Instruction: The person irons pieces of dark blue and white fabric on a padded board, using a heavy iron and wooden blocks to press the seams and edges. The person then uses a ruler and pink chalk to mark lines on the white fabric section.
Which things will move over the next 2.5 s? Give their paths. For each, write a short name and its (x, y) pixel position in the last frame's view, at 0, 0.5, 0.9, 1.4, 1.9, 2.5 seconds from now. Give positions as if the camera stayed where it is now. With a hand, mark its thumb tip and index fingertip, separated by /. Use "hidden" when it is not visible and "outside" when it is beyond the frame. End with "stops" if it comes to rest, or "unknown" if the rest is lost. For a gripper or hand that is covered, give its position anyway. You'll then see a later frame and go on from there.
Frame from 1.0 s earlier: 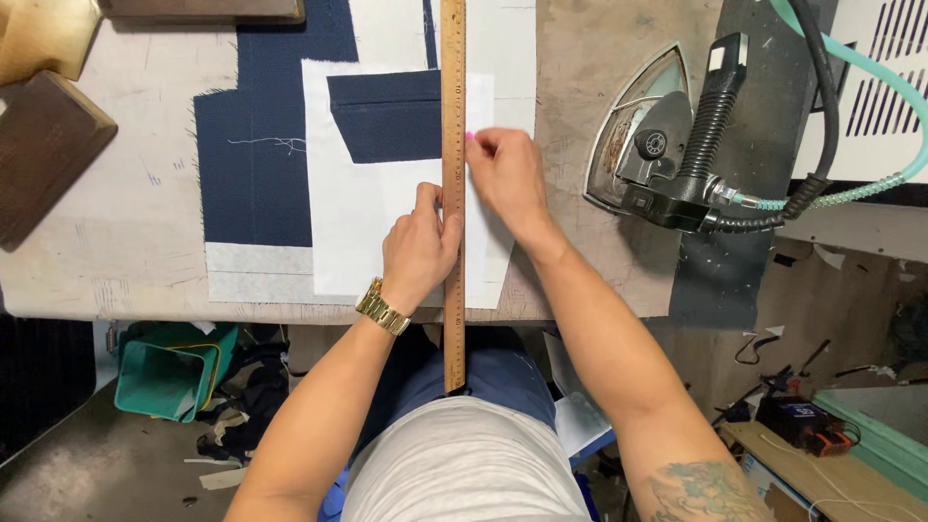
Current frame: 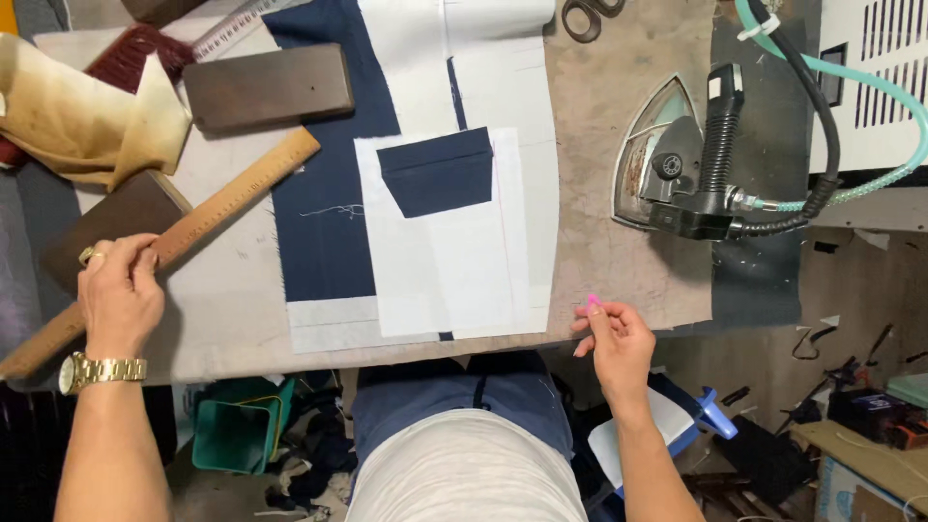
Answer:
wooden ruler: (157, 254) (289, 170) (301, 151) (306, 155) stops
pink tailor's chalk: (592, 302) (585, 266) stops
left hand: (150, 252)/(158, 238) (293, 178)/(293, 156) (313, 155)/(319, 135) (324, 159)/(330, 139) stops
right hand: (591, 301)/(587, 310) (586, 273)/(586, 264) (582, 272)/(582, 264) stops

